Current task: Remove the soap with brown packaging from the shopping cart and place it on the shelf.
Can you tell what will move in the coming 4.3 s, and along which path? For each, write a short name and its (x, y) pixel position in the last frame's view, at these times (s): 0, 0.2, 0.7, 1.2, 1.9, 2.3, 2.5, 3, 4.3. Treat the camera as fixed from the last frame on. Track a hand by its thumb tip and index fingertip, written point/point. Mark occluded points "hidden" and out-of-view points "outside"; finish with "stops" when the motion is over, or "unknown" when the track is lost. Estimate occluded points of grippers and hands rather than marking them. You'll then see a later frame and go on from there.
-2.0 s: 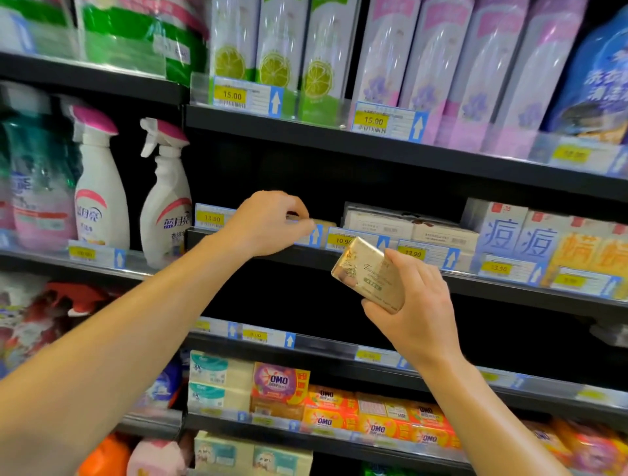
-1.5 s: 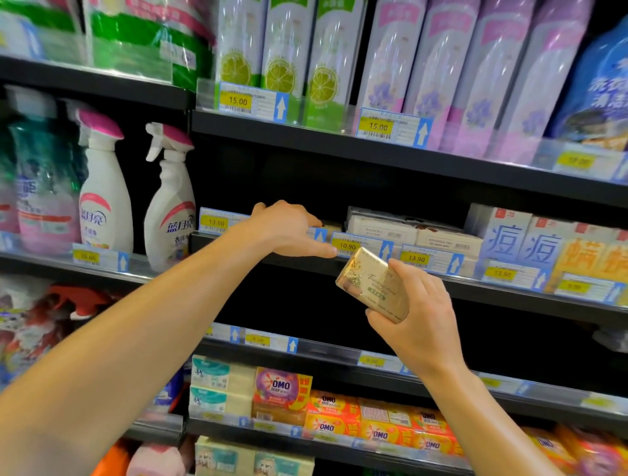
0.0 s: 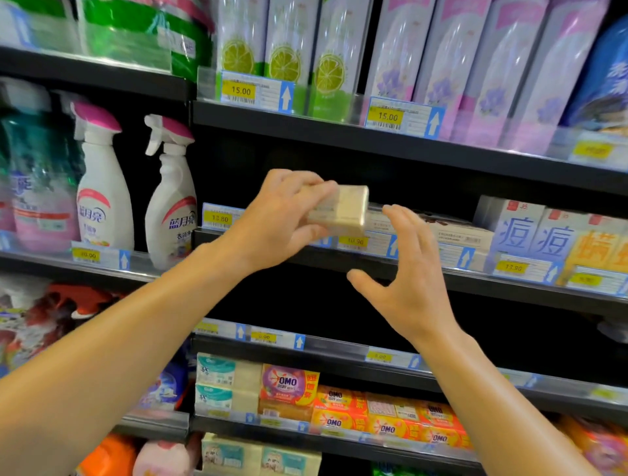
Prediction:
brown boxed soap: (336, 209) (320, 198) (318, 227) (317, 228) hidden hidden hidden hidden hidden
left hand: (322, 227)/(329, 182) (318, 201)/(317, 172) (333, 234)/(333, 220) (327, 242)/(323, 218) outside outside outside outside outside
right hand: (351, 269)/(383, 208) (351, 290)/(375, 240) (352, 295)/(371, 252) (348, 302)/(369, 256) outside outside outside outside outside

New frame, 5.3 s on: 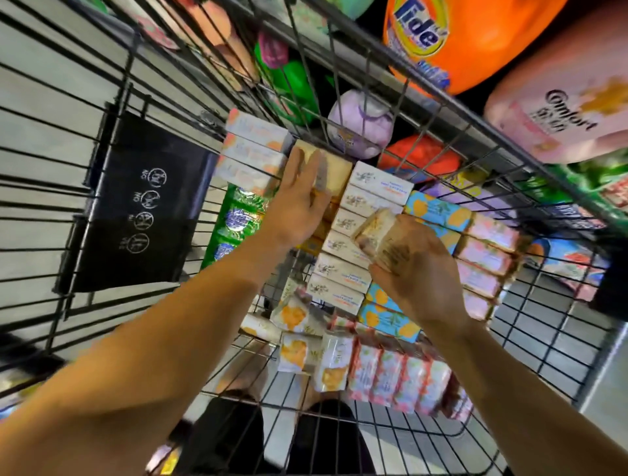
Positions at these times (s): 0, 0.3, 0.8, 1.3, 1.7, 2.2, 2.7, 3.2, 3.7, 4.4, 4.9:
brown boxed soap: (384, 242) (385, 245) (383, 248) (383, 252) (417, 348) hidden hidden hidden hidden hidden hidden
brown boxed soap: (324, 169) (318, 178) (320, 179) (321, 180) (312, 274) hidden hidden hidden hidden hidden hidden
left hand: (328, 189)/(315, 149) (324, 205)/(312, 172) (307, 197)/(310, 152) (320, 210)/(301, 162) (315, 346)/(285, 267) unknown
right hand: (374, 266)/(398, 215) (373, 270)/(397, 220) (372, 271)/(395, 222) (368, 275)/(391, 225) (376, 369)/(424, 307) unknown

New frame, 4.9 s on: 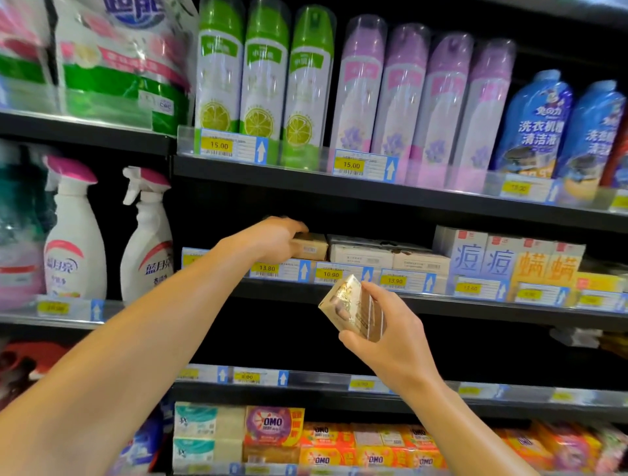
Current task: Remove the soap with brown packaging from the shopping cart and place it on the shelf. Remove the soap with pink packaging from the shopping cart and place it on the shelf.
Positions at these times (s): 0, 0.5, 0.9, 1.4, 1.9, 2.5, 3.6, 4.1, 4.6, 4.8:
brown boxed soap: (352, 308) (351, 305) (341, 296) (307, 244) (304, 249) (302, 250) (302, 253) (302, 253) hidden hidden
left hand: (302, 244)/(307, 225) (305, 243)/(309, 224) (321, 310)/(342, 261) (292, 252)/(287, 212) (292, 238)/(286, 227) (291, 244)/(289, 231) (283, 298)/(276, 255) outside unknown
right hand: (342, 331)/(360, 279) (341, 328)/(359, 275) (331, 322)/(352, 260) (327, 294)/(349, 241) (317, 316)/(333, 266) (317, 318)/(333, 271) (318, 351)/(336, 293) outside unknown

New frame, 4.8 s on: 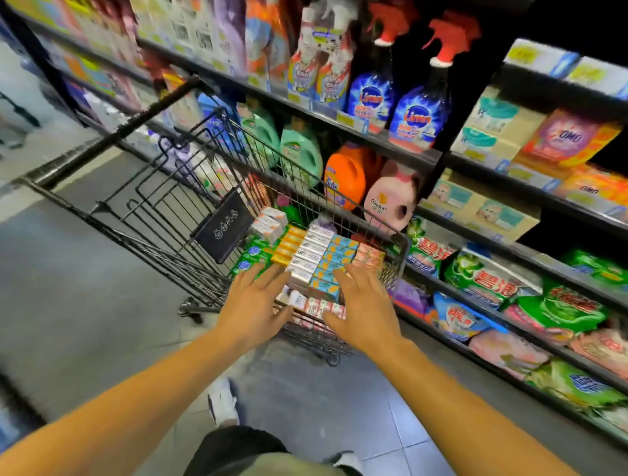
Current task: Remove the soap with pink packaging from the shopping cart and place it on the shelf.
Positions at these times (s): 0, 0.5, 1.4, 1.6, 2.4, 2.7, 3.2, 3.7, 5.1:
pink and white Safeguard soap box: (262, 231) (262, 231) (262, 231) (263, 231) (263, 242) (256, 240) (250, 236) (233, 210) outside
pink and white Safeguard soap box: (268, 223) (268, 223) (268, 223) (268, 223) (268, 223) (268, 223) (269, 226) (268, 209) outside
left hand: (292, 308)/(286, 281) (211, 258)/(215, 243) (247, 241)/(244, 240) (249, 245)/(246, 244) (258, 242)/(254, 230) (253, 238)/(248, 235) (248, 233)/(242, 231) (225, 211)/(223, 198) outside
right hand: (322, 307)/(336, 265) (244, 262)/(263, 237) (261, 242)/(268, 228) (268, 240)/(270, 229) (273, 242)/(269, 235) (276, 227)/(281, 219) (271, 227)/(278, 221) (263, 205)/(278, 208) outside

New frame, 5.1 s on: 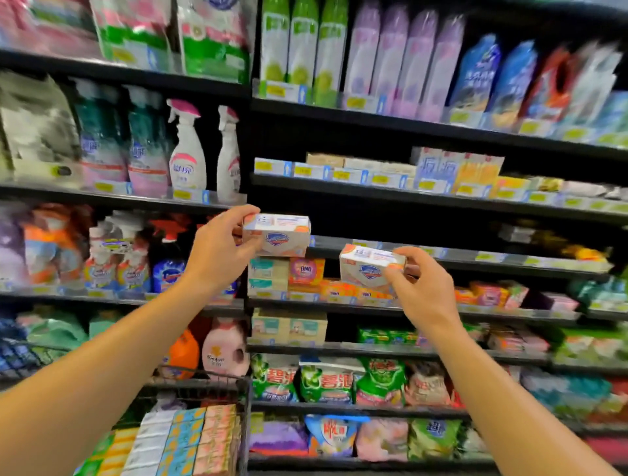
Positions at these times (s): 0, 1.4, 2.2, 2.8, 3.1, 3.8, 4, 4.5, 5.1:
pink and white Safeguard soap box: (277, 236) (286, 157) (287, 160) (290, 153) hidden hidden hidden hidden hidden
pink and white Safeguard soap box: (372, 267) (328, 188) (317, 186) (310, 175) (287, 144) (286, 159) stops
left hand: (259, 237)/(258, 210) (272, 149)/(274, 140) (285, 153)/(285, 146) (302, 163)/(304, 154) (276, 146)/(279, 129) (276, 151)/(280, 147) (286, 152)/(288, 148) stops
right hand: (387, 266)/(395, 250) (338, 188)/(341, 175) (326, 187)/(328, 172) (319, 174)/(322, 160) (297, 172)/(313, 143) (292, 204)/(302, 171) stops

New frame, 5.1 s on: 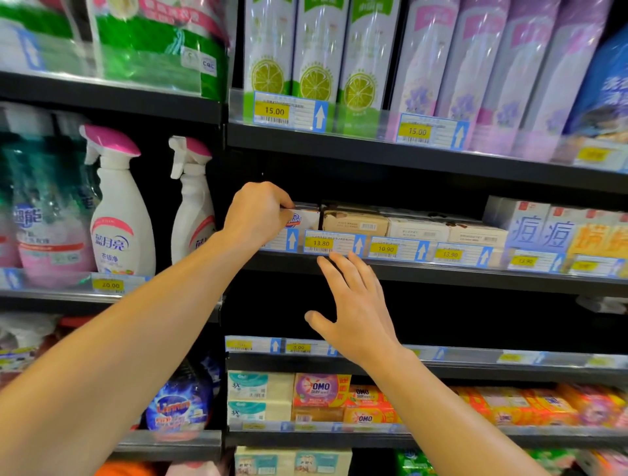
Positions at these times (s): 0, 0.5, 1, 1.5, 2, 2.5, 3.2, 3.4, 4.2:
left hand: (287, 204)/(290, 201) (295, 213)/(295, 188) (291, 212)/(289, 194) (305, 216)/(300, 196) (285, 280)/(276, 240) outside outside outside outside
right hand: (306, 305)/(322, 249) (306, 304)/(321, 249) (306, 302)/(322, 247) (305, 301)/(322, 248) (299, 358)/(323, 288) outside outside outside outside

